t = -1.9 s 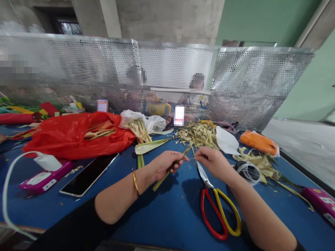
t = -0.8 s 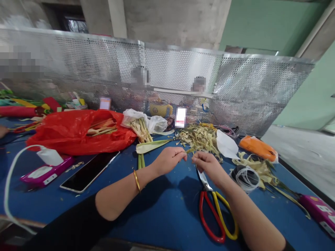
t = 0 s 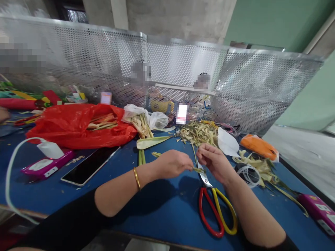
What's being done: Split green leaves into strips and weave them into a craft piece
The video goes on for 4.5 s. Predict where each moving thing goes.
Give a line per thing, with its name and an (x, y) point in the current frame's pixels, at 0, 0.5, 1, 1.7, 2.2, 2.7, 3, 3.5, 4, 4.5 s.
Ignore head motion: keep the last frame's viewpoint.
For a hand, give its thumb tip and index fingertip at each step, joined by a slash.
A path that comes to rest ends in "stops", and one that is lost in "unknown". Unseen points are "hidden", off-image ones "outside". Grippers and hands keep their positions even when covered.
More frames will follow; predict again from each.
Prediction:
bunch of green leaf strips: (181, 163) (180, 148) (176, 163) (171, 161) (175, 152) (183, 157) (170, 165) (171, 171) (171, 168) (175, 170)
left hand: (190, 167)/(191, 172) (184, 147)/(185, 153) (188, 167)/(188, 174) (185, 165)/(185, 170) (184, 149)/(184, 155) (191, 155)/(190, 162) (188, 153)/(186, 157) (189, 157)/(188, 161) (186, 152)/(188, 154) (186, 150)/(190, 152)
right hand: (198, 150)/(201, 156) (192, 152)/(191, 158) (196, 151)/(198, 156) (191, 154)/(193, 161) (190, 153)/(190, 159) (198, 152)/(198, 156) (191, 153)/(191, 161) (192, 153)/(191, 162) (193, 152)/(191, 159) (180, 162)/(180, 166)

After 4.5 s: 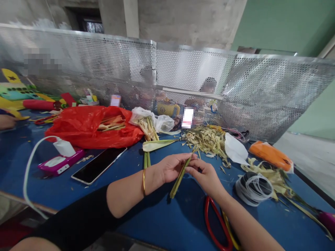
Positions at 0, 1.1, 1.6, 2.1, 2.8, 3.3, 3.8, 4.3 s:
bunch of green leaf strips: (181, 175) (177, 182) (176, 177) (180, 189) (179, 193) (177, 200) (178, 199) (178, 197)
left hand: (192, 155)/(196, 157) (192, 163)/(193, 158) (190, 157)/(192, 159) (194, 166)/(194, 170) (192, 163)/(192, 165) (199, 177)/(196, 179) (199, 170)/(195, 174) (196, 171)/(192, 171)
right hand: (186, 167)/(186, 171) (198, 159)/(203, 168) (197, 165)/(199, 168) (197, 163)/(197, 169) (193, 166)/(196, 173) (193, 164)/(195, 168) (199, 160)/(199, 162) (195, 169)/(197, 173)

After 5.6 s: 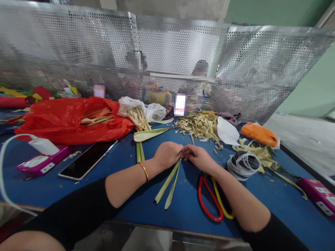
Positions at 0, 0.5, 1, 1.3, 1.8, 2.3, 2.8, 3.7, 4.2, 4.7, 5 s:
bunch of green leaf strips: (172, 178) (176, 177) (177, 175) (174, 174) (177, 173) (176, 175) (175, 175) (174, 177) (183, 178) stops
left hand: (182, 152)/(179, 154) (182, 151)/(182, 152) (179, 148)/(177, 151) (175, 147)/(174, 151) (182, 143)/(181, 146) (181, 147)/(179, 150) (184, 152)/(182, 157) (187, 151)/(185, 155) (187, 150)/(186, 153) (186, 153)/(186, 153) (186, 154)/(186, 153)
right hand: (187, 157)/(181, 155) (185, 154)/(187, 157) (188, 153)/(189, 155) (185, 152)/(187, 156) (185, 148)/(188, 152) (184, 152)/(187, 155) (184, 151)/(188, 156) (187, 156)/(185, 154) (185, 154)/(188, 156) (186, 159)/(188, 161) (188, 157)/(189, 160)

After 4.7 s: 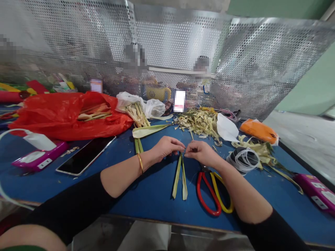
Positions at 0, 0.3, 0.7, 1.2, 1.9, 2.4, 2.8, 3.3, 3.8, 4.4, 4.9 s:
bunch of green leaf strips: (181, 174) (181, 174) (181, 173) (175, 172) (174, 171) (176, 168) (174, 161) (176, 161) (174, 164) (190, 168) (168, 158)
left hand: (185, 149)/(185, 149) (186, 150)/(185, 149) (184, 149)/(185, 148) (185, 149)/(188, 146) (181, 145)/(184, 146) (183, 144)/(183, 145) (175, 141)/(174, 145) (181, 137)/(177, 140) (181, 140)/(179, 145) (194, 149)/(191, 149) (185, 141)/(184, 146)
right hand: (186, 155)/(187, 157) (188, 153)/(189, 156) (188, 153)/(186, 154) (186, 153)/(183, 153) (185, 148)/(183, 147) (186, 146)/(187, 149) (190, 141)/(192, 145) (187, 144)/(189, 148) (185, 146)/(184, 145) (191, 137)/(190, 144) (188, 141)/(187, 148)

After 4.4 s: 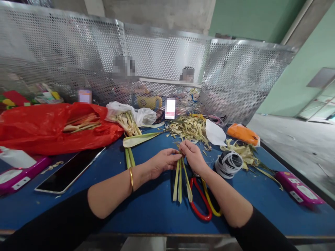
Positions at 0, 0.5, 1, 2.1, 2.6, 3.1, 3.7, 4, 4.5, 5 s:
bunch of green leaf strips: (181, 174) (159, 165) (153, 159) (152, 153) (151, 150) (152, 148) (154, 150) (154, 151) (152, 158) (155, 158)
red and yellow handled scissors: (200, 188) (200, 188) (200, 188) (196, 187) (175, 185) (173, 181) (174, 178) (178, 171) (191, 168) (191, 172)
left hand: (184, 155)/(181, 155) (176, 148)/(174, 153) (174, 142)/(167, 148) (169, 141)/(165, 149) (166, 138)/(165, 145) (164, 138)/(162, 145) (165, 142)/(163, 150) (167, 141)/(166, 147) (172, 141)/(165, 146) (175, 141)/(168, 148)
right hand: (180, 144)/(181, 151) (178, 148)/(177, 155) (183, 172)/(183, 170) (196, 192)/(187, 175) (186, 175)/(166, 175) (180, 165)/(164, 172) (178, 161)/(163, 168) (177, 156)/(169, 161) (192, 166)/(193, 167) (167, 144)/(172, 153)

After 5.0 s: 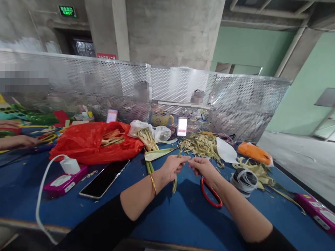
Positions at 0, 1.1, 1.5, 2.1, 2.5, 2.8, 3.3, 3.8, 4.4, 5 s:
bunch of green leaf strips: (176, 171) (190, 176) (190, 165) (191, 160) (193, 158) (192, 159) (188, 164) (183, 164) (192, 161) (193, 163)
left hand: (194, 156)/(187, 162) (185, 153)/(189, 157) (190, 158)/(195, 163) (192, 164)/(198, 171) (193, 175)/(202, 172) (195, 167)/(202, 172) (188, 161)/(191, 162) (184, 157)/(189, 159) (192, 163)/(196, 165) (200, 163)/(199, 170)
right hand: (187, 159)/(190, 167) (188, 163)/(190, 166) (193, 160)/(192, 161) (194, 158)/(197, 165) (196, 157)/(201, 164) (194, 160)/(198, 166) (188, 171)/(183, 165) (184, 179)/(182, 182) (197, 155)/(196, 158) (197, 157)/(197, 159)

